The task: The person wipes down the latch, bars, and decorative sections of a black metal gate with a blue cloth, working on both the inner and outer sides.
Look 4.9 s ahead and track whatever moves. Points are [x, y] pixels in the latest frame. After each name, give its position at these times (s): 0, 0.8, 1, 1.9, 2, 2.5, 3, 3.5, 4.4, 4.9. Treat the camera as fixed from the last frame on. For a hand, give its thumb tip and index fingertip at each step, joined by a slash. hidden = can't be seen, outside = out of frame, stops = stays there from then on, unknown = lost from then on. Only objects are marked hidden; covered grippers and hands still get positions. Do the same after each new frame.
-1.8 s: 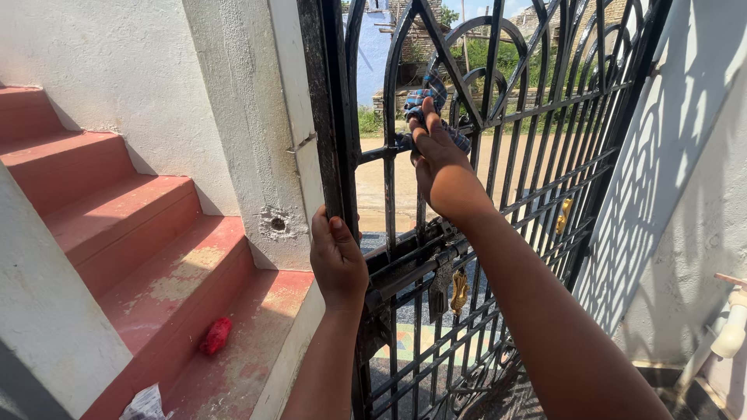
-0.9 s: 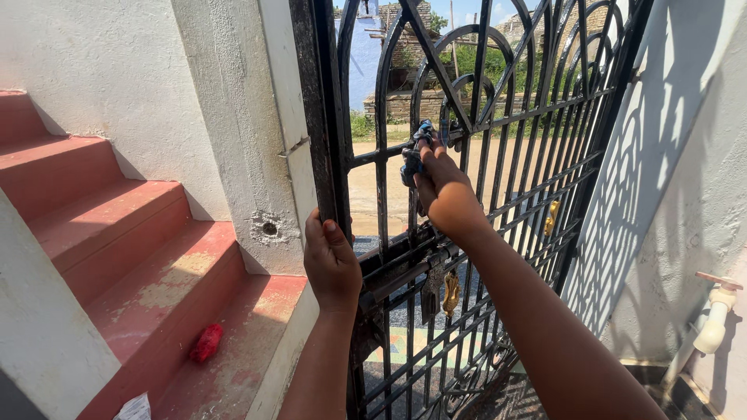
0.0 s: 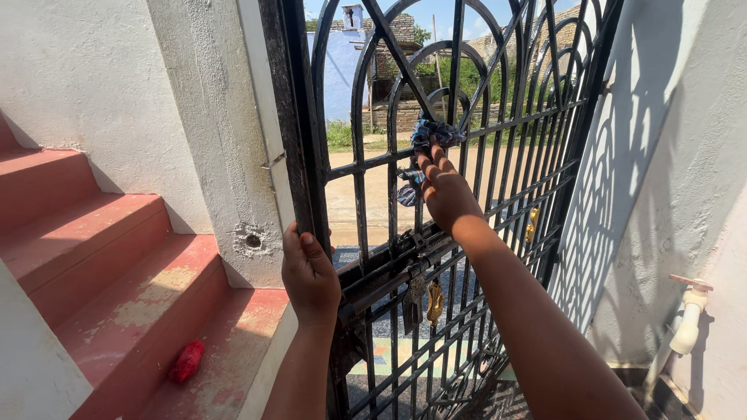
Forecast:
blue checked cloth: [427, 146] [431, 186] [418, 199] [376, 269] [383, 262] [475, 243] [440, 261] [436, 262] [357, 351] [358, 280]
left hand: [307, 233]/[313, 223] [311, 231]/[309, 221] [311, 231]/[309, 219] [308, 232]/[307, 220] [307, 232]/[306, 220] [304, 232]/[307, 221] [305, 230]/[307, 220] [302, 231]/[308, 219] [300, 231]/[302, 221] [299, 231]/[297, 219]
right hand: [432, 180]/[419, 155] [428, 184]/[443, 162] [416, 232]/[412, 220] [357, 310]/[354, 290] [368, 304]/[361, 279] [491, 231]/[488, 231] [456, 248]/[453, 243] [449, 215]/[449, 207] [374, 353]/[362, 332] [366, 312]/[345, 288]

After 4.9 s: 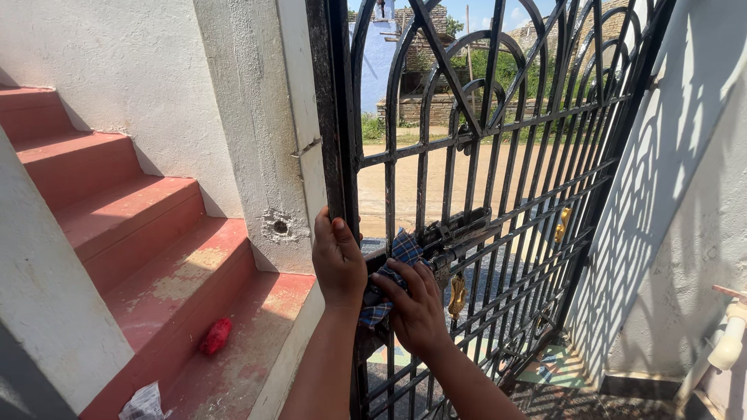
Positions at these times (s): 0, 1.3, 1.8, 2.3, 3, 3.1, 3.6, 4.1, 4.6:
blue checked cloth: [392, 271] [475, 228] [468, 214] [395, 245] [438, 226] [434, 239] [474, 222] [509, 215] [488, 201]
left hand: [339, 220]/[336, 208] [344, 219]/[345, 208] [343, 223]/[348, 212] [353, 219]/[347, 207] [352, 218]/[349, 206] [353, 218]/[348, 207] [351, 217]/[350, 204] [345, 215]/[346, 206] [344, 215]/[344, 204]
right hand: [399, 302]/[379, 277] [468, 245]/[460, 234] [496, 222]/[496, 199] [395, 276]/[399, 272] [429, 243]/[440, 214] [434, 254]/[439, 229] [492, 207]/[487, 213] [525, 215]/[528, 214] [485, 209]/[491, 216]

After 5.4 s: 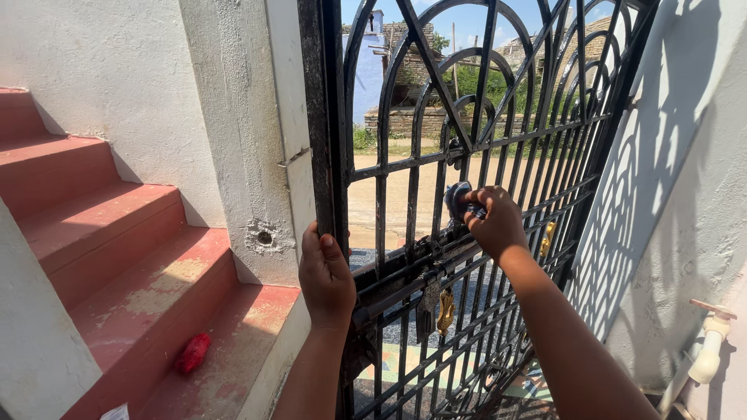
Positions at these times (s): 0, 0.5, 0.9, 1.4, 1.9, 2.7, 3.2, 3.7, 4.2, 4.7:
blue checked cloth: [462, 202] [468, 203] [473, 203] [417, 244] [436, 227] [400, 255] [382, 266] [399, 255] [428, 313] [434, 309]
black metal gate: [468, 219] [469, 220] [470, 222] [472, 222] [473, 224] [476, 225] [476, 230] [472, 225] [477, 228] [487, 228]
left hand: [328, 234]/[332, 222] [331, 233]/[332, 220] [330, 232]/[335, 222] [332, 231]/[330, 221] [336, 230]/[334, 222] [338, 232]/[332, 221] [341, 235]/[341, 224] [336, 229]/[336, 221] [353, 229]/[339, 221] [350, 233]/[340, 220]
right hand: [467, 214]/[468, 201] [436, 231]/[451, 245] [494, 209]/[485, 193] [410, 243]/[427, 262] [450, 238]/[445, 221] [389, 263]/[408, 274] [368, 291]/[372, 291] [415, 243]/[404, 261] [418, 345]/[419, 325] [412, 323]/[430, 308]

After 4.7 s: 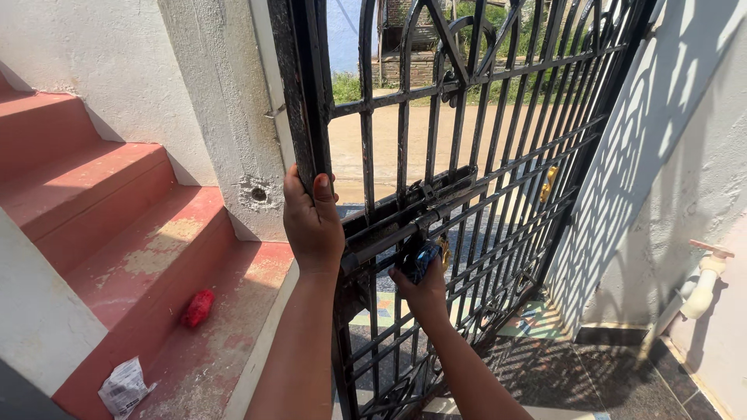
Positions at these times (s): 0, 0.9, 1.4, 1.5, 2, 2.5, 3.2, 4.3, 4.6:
blue checked cloth: [420, 257] [427, 172] [407, 194] [398, 202] [459, 227] [470, 327] hidden [426, 246] [462, 228]
black metal gate: [469, 167] [461, 166] [454, 168] [453, 165] [451, 168] [451, 167] [443, 166] [456, 160] [461, 160]
left hand: [323, 177]/[314, 165] [329, 181]/[314, 160] [334, 212]/[288, 191] [324, 211]/[285, 192] [326, 211]/[285, 191] [329, 212]/[288, 191] [326, 215]/[283, 193] stops
right hand: [398, 270]/[417, 255] [443, 183]/[428, 178] [403, 209]/[403, 211] [362, 254]/[359, 237] [444, 219]/[458, 219] [432, 281]/[436, 286] [387, 255]/[399, 230] [436, 252]/[429, 239] [475, 231]/[475, 220]

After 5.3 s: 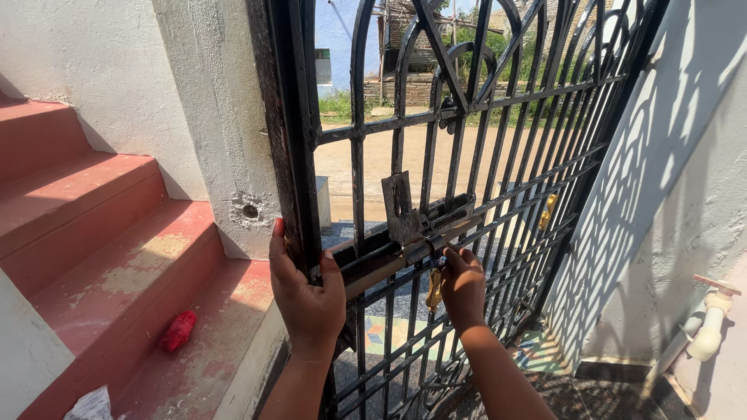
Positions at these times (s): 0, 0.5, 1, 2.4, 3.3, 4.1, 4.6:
blue checked cloth: [444, 264] [422, 269] [425, 276] [356, 333] [355, 359] [342, 356] [380, 353]
black metal gate: [467, 195] [469, 195] [468, 197] [451, 202] [453, 207] [449, 208] [447, 205]
right hand: [447, 262]/[445, 250] [427, 266]/[426, 264] [429, 286]/[428, 277] [357, 361]/[358, 348] [356, 389]/[341, 372] [347, 365]/[338, 336] [391, 365]/[392, 340]

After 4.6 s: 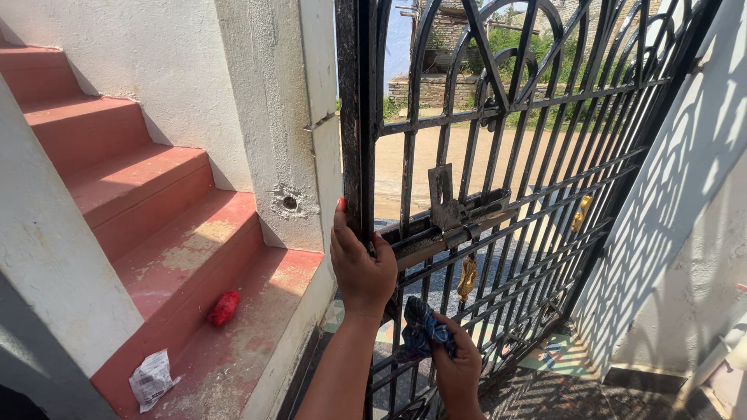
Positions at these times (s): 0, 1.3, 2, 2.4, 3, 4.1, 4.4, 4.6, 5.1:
blue checked cloth: [424, 329] [467, 311] [475, 300] [467, 283] [472, 287] [448, 284] [438, 330] [436, 334] [434, 339]
left hand: [372, 235]/[340, 202] [363, 236]/[326, 196] [364, 238]/[327, 196] [359, 241]/[325, 199] [364, 239]/[331, 197] stops
right hand: [433, 340]/[436, 318] [465, 330]/[460, 317] [471, 295]/[480, 287] [467, 279]/[472, 262] [465, 300]/[470, 276] [448, 286]/[472, 257] [441, 329]/[452, 315] [440, 298]/[451, 298] [438, 323]/[448, 324]

